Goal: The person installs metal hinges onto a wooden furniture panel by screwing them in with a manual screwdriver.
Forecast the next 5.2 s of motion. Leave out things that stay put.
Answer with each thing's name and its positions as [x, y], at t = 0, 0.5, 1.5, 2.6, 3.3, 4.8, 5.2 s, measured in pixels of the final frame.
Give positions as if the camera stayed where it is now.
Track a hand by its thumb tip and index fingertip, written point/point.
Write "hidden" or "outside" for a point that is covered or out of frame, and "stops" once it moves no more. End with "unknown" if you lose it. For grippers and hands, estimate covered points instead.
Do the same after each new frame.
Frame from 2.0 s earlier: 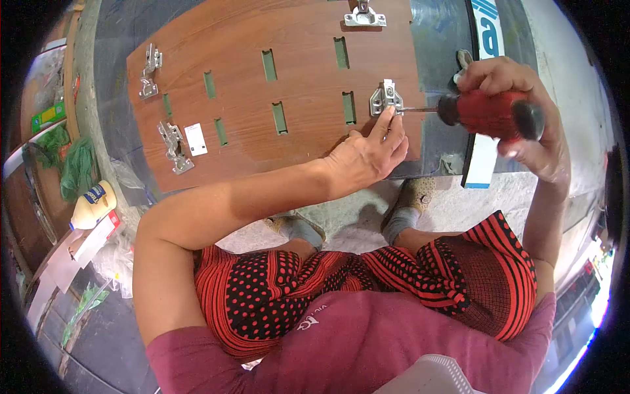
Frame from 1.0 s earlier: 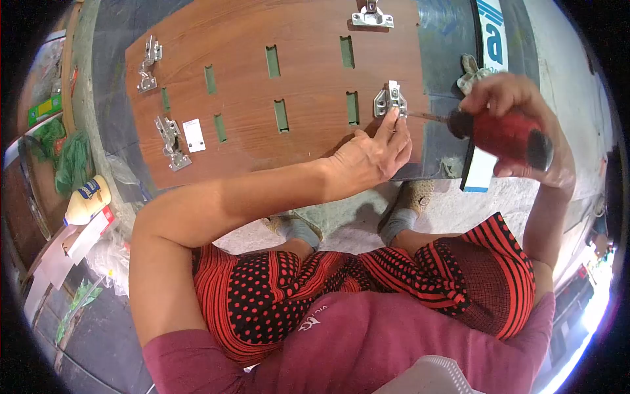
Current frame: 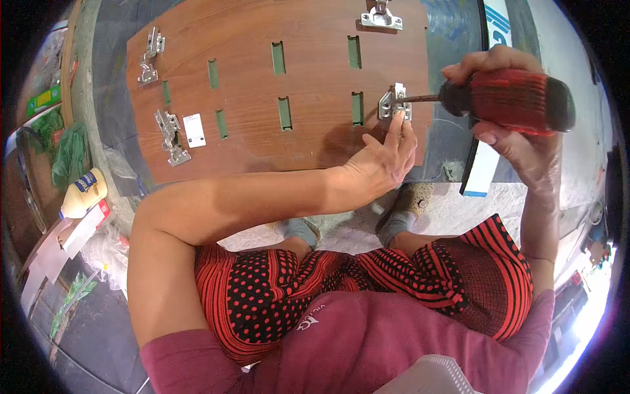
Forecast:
red and black screwdriver: [492, 98] [466, 119] [471, 141] [372, 4] [79, 164] [102, 181] [104, 172]
left hand: [392, 155]/[405, 137] [391, 157]/[406, 139] [392, 158]/[406, 137] [239, 173]/[227, 145] [170, 143]/[153, 133] stops
right hand: [479, 139]/[480, 55] [471, 192]/[463, 76] [474, 218]/[461, 119] [410, 47]/outside [71, 194]/[59, 130] [106, 203]/[89, 165] [105, 202]/[90, 127]

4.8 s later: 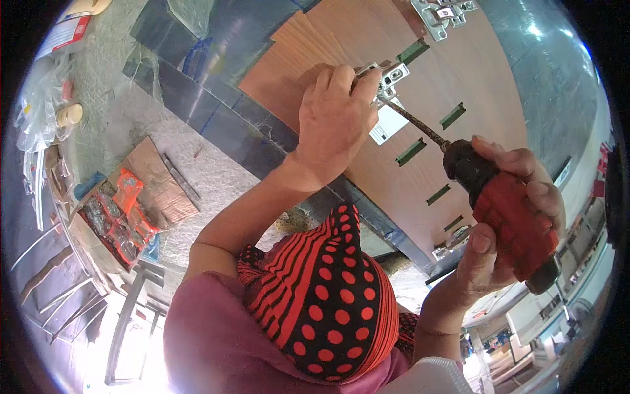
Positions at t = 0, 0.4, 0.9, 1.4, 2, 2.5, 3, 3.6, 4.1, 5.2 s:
red and black screwdriver: [492, 197] [499, 193] [489, 208] [494, 205] [512, 184] [494, 212] [495, 216] [518, 248] [509, 199] [497, 208]
left hand: [369, 104]/[374, 72] [370, 104]/[377, 72] [372, 106]/[378, 72] [373, 106]/[378, 70] [374, 109]/[377, 75] [374, 111]/[375, 77] [372, 109]/[374, 75] [373, 110]/[377, 77] [371, 105]/[375, 74] [374, 108]/[362, 86]
right hand: [471, 252]/[534, 174] [470, 247]/[553, 138] [418, 280]/[498, 181] [438, 252]/[519, 144] [473, 203]/[520, 145] [460, 232]/[518, 172] [470, 256]/[535, 167] [481, 240]/[535, 211] [477, 190]/[511, 169] [455, 207]/[501, 173]

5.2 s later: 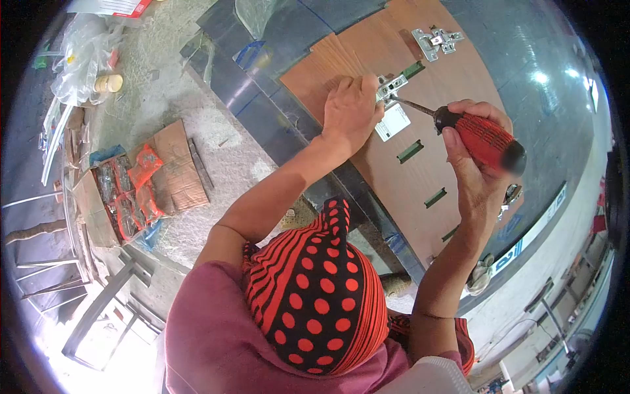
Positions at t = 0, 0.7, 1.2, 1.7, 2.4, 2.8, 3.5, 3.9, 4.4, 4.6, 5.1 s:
red and black screwdriver: [470, 131] [459, 98] [448, 97] [461, 99] [441, 117] [576, 103] [552, 88] [539, 76] [535, 62] [538, 63] [542, 70]
left hand: [381, 105]/[373, 87] [380, 107]/[369, 88] [379, 106]/[368, 86] [379, 104]/[368, 84] [379, 106]/[369, 88] [384, 109]/[371, 90] [451, 53]/[443, 30] [446, 49]/[438, 36] stops
right hand: [437, 132]/[465, 106] [426, 99]/[448, 75] [419, 116]/[451, 59] [437, 113]/[471, 66] [407, 129]/[444, 90] unknown

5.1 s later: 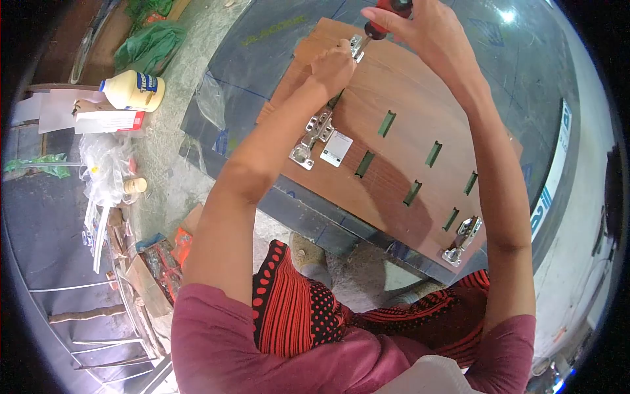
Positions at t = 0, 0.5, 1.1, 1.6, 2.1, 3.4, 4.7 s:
red and black screwdriver: [382, 17] [397, 20] [388, 33] [392, 35] [373, 21] [390, 19] [378, 25]
right hand: [376, 14]/outside [405, 15]/[418, 2] [382, 24]/[401, 8] [393, 20]/[414, 15] [359, 31]/[366, 19] [379, 20]/[404, 6] [382, 19]/[389, 2]

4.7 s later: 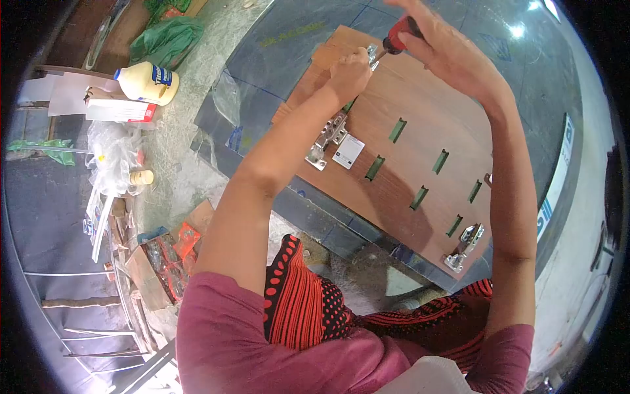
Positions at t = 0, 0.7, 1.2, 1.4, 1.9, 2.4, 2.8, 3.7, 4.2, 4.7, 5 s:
red and black screwdriver: [399, 36] [507, 72] [552, 252] [543, 271] [539, 272] [539, 288] [527, 303] [545, 285] [551, 267] stops
left hand: [368, 70]/[359, 60] [377, 66]/[362, 59] [471, 146]/[474, 124] [474, 242]/[487, 229] [462, 252]/[481, 245] [449, 258]/[475, 253] [462, 265]/[479, 261] [465, 254]/[473, 253] stops
right hand: [403, 31]/[410, 16] [527, 64]/[531, 67] [561, 248]/[567, 245] [540, 273]/[551, 268] [535, 275]/[547, 268] [535, 294]/[542, 280] [518, 315]/[531, 295] [534, 296]/[547, 275] [542, 280]/[548, 257] [548, 266]/[543, 254] [542, 279]/[545, 250]

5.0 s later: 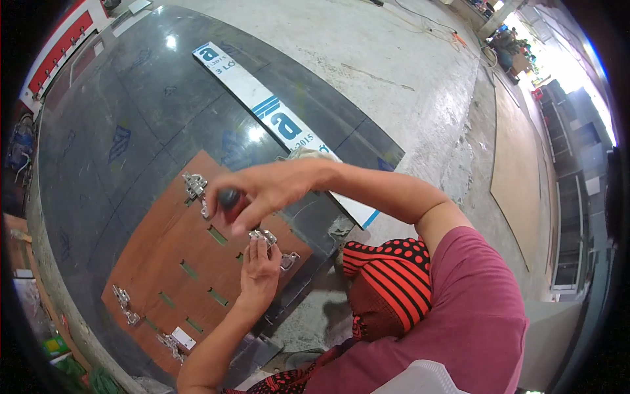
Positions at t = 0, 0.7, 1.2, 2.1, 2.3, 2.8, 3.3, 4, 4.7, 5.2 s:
red and black screwdriver: [233, 204] [235, 208] [237, 234] [233, 199] [235, 239] [229, 227] [218, 234] [228, 241] [234, 244] [242, 245]
right hand: [239, 238]/[217, 219] [243, 239]/[225, 215] [251, 262]/[226, 244] [238, 228]/[221, 213] [251, 258]/[222, 243] [239, 243]/[224, 212] [225, 254]/[211, 224] [241, 251]/[214, 225] [243, 258]/[223, 228] [262, 260]/[234, 249]

